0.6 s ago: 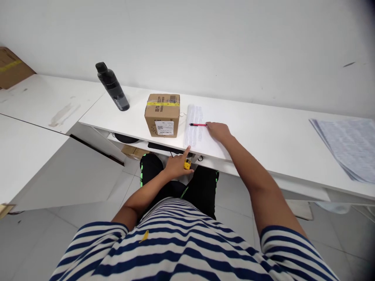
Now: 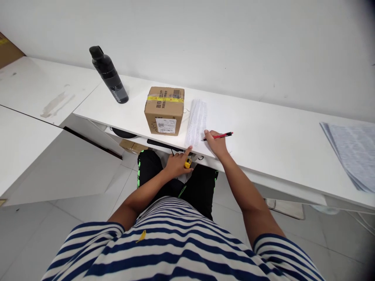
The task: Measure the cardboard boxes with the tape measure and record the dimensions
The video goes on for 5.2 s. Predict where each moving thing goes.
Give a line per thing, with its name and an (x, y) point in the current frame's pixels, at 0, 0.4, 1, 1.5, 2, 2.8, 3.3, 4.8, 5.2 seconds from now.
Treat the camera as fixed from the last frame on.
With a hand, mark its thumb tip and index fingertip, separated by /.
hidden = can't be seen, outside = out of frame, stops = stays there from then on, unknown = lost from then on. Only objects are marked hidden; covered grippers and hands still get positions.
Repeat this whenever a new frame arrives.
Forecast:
yellow tape measure: (187, 164) (188, 164) (189, 165) (189, 165) (189, 163) (188, 166) (151, 139) (193, 100) (192, 105)
red and black pen: (219, 137) (218, 136) (219, 135) (221, 135) (221, 134) (209, 136) (202, 138) stops
left hand: (192, 170)/(189, 147) (193, 170)/(190, 147) (193, 171)/(189, 147) (193, 170)/(190, 147) (193, 169)/(189, 147) (195, 175)/(188, 150) (147, 129)/(162, 126) (154, 100)/(142, 110) (145, 92)/(138, 105)

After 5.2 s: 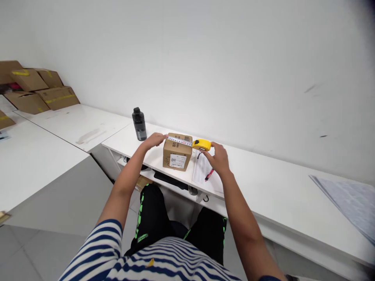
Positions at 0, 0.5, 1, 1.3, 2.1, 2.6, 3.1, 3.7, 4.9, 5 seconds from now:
small cardboard box with yellow tape: (178, 152) (178, 152) (178, 152) (181, 151) (169, 161) (173, 160) (172, 145) stops
yellow tape measure: (202, 145) (177, 154) (183, 151) (206, 152) (164, 139) (157, 142) (183, 148) (195, 150) (143, 146) (142, 149)
left hand: (170, 133)/(162, 141) (186, 132)/(179, 133) (183, 123)/(177, 130) (194, 151)/(192, 140) (155, 149)/(153, 146) (156, 152)/(152, 144) (155, 152)/(154, 146) (155, 149)/(153, 144) (157, 153)/(142, 149) (157, 154)/(141, 151)
right hand: (203, 149)/(208, 143) (170, 155)/(177, 149) (179, 156)/(184, 151) (208, 157)/(215, 149) (156, 143)/(166, 136) (151, 147)/(157, 138) (177, 154)/(184, 144) (188, 156)/(195, 147) (141, 152)/(144, 144) (140, 154)/(143, 146)

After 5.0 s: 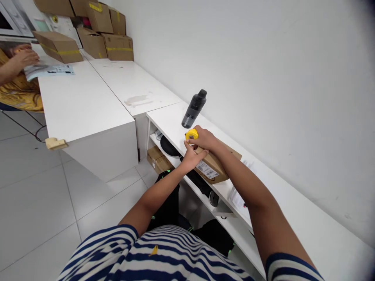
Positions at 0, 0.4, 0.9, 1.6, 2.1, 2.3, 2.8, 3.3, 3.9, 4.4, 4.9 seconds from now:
yellow tape measure: (192, 136) (207, 130) (250, 218) (240, 202) (237, 197) stops
red and black pen: (256, 198) (256, 198) (256, 198) (248, 184) (268, 216) (271, 216) (270, 213) (272, 214) (273, 215) stops
left hand: (209, 151)/(188, 137) (208, 150)/(192, 138) (240, 187)/(231, 167) (244, 210)/(243, 198) (242, 200)/(238, 192) (238, 196)/(233, 190) stops
right hand: (188, 141)/(192, 133) (201, 132)/(210, 127) (254, 216)/(245, 208) (269, 195)/(266, 193) (260, 202)/(261, 202) (275, 201)/(258, 200) (261, 198)/(262, 210) (263, 199)/(262, 209) (264, 200)/(267, 213) (265, 201)/(268, 214) (266, 202)/(265, 212)

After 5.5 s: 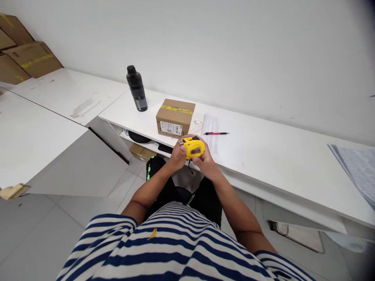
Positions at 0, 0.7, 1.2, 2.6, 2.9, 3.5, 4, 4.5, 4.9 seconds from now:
small cardboard box with yellow tape: (175, 119) (175, 119) (175, 119) (179, 116) (173, 119) (164, 120) stops
yellow tape measure: (194, 148) (201, 108) (205, 109) (191, 135) (188, 142) (164, 96) (152, 101) (155, 104) (171, 109)
left hand: (180, 146)/(194, 139) (157, 101)/(151, 111) (166, 107)/(160, 115) (186, 124)/(185, 116) (172, 126)/(169, 112) (134, 102)/(144, 102) (146, 99)/(152, 104) unknown
right hand: (196, 154)/(198, 136) (200, 118)/(205, 101) (202, 116)/(208, 100) (184, 139)/(196, 130) (183, 145)/(192, 136) (161, 100)/(162, 88) (153, 104)/(149, 93) (159, 107)/(155, 100) (173, 111)/(168, 103)

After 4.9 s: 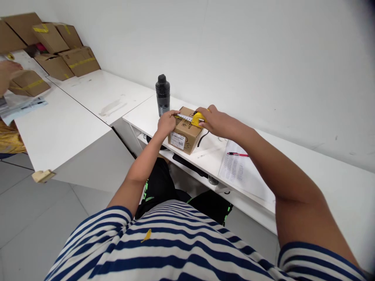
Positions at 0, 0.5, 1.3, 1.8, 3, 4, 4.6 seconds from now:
yellow tape measure: (198, 120) (217, 127) (212, 119) stops
red and black pen: (238, 155) (238, 155) (245, 151) (243, 160) (271, 180) (273, 180) (275, 181)
left hand: (175, 116)/(180, 113) (185, 123)/(180, 112) (184, 120)/(180, 108) stops
right hand: (200, 124)/(196, 115) (219, 133)/(216, 121) (258, 157)/(260, 150) (255, 163)/(251, 159) (245, 169)/(248, 180) stops

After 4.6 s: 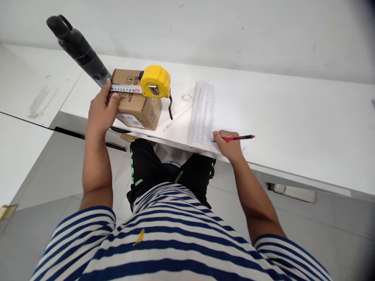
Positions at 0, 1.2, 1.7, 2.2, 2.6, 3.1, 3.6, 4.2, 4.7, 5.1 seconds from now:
small cardboard box with yellow tape: (136, 100) (136, 100) (138, 113) (146, 123) (149, 122) (149, 122) (149, 122) (149, 122) (136, 118) (138, 118)
yellow tape measure: (155, 82) (140, 94) (153, 89) (114, 81) (119, 93) (178, 125) (180, 126) (108, 78) (131, 95) (104, 98)
red and black pen: (235, 138) (186, 152) (186, 152) (186, 152) (186, 152) (186, 152) (186, 152) (186, 152) (186, 152) hidden
left hand: (115, 94)/(108, 80) (106, 101)/(104, 90) (112, 110)/(108, 92) (111, 102)/(113, 97) (113, 111)/(114, 95) (117, 108)/(125, 97) (116, 108)/(125, 96) (117, 106)/(106, 92) (104, 120)/(113, 116) (99, 116)/(108, 109)
right hand: (210, 131)/(215, 142) (131, 104)/(141, 84) (134, 93)/(158, 83) (105, 88)/(118, 80) (113, 106)/(120, 87) (164, 137)/(181, 117) (167, 137)/(185, 118) (100, 88)/(115, 70) (122, 108)/(138, 87) (100, 112)/(104, 90)

